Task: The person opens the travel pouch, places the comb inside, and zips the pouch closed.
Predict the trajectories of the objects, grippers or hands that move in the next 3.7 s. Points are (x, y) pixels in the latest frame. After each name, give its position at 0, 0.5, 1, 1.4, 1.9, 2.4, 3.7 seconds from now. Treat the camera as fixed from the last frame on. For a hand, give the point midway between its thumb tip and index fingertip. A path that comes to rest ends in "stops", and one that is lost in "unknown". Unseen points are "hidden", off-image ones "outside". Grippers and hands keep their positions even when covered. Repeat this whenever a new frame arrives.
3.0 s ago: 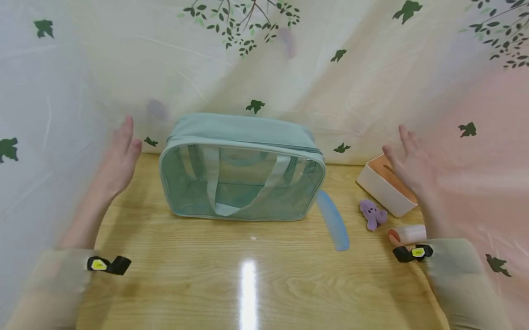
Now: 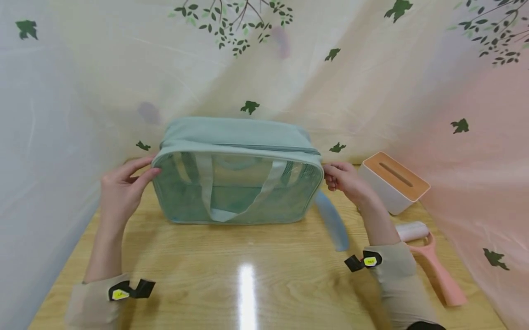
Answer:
right hand: (325, 172) (326, 162) (330, 155) (327, 150) (318, 140) (302, 132) (241, 117)

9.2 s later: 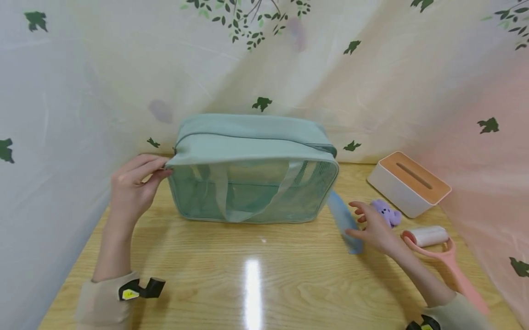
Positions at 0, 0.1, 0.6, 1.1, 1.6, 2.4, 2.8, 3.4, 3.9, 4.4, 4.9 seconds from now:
light blue comb: (345, 221) (345, 221) (345, 221) (346, 222) (347, 221) (361, 194) (371, 178) (399, 142) (358, 121) (310, 126) (289, 131)
right hand: (347, 218) (348, 220) (349, 225) (349, 227) (351, 225) (374, 197) (391, 171) (435, 145) (396, 122) (345, 116) (320, 120)

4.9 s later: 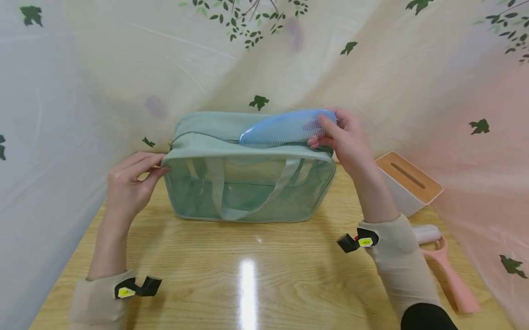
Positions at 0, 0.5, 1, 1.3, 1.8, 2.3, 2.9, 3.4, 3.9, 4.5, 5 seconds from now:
light blue comb: (288, 128) (272, 142) (265, 156) (263, 160) (257, 168) (258, 173) (258, 177) (259, 179) (260, 182) stops
right hand: (317, 118) (296, 128) (285, 138) (276, 137) (266, 148) (266, 156) (267, 161) (269, 164) (270, 162) (278, 160) (281, 160)

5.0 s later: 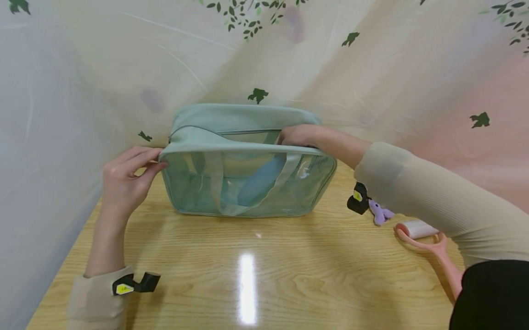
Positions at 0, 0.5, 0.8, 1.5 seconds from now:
light blue comb: (262, 180) (259, 184) (257, 186) (255, 197)

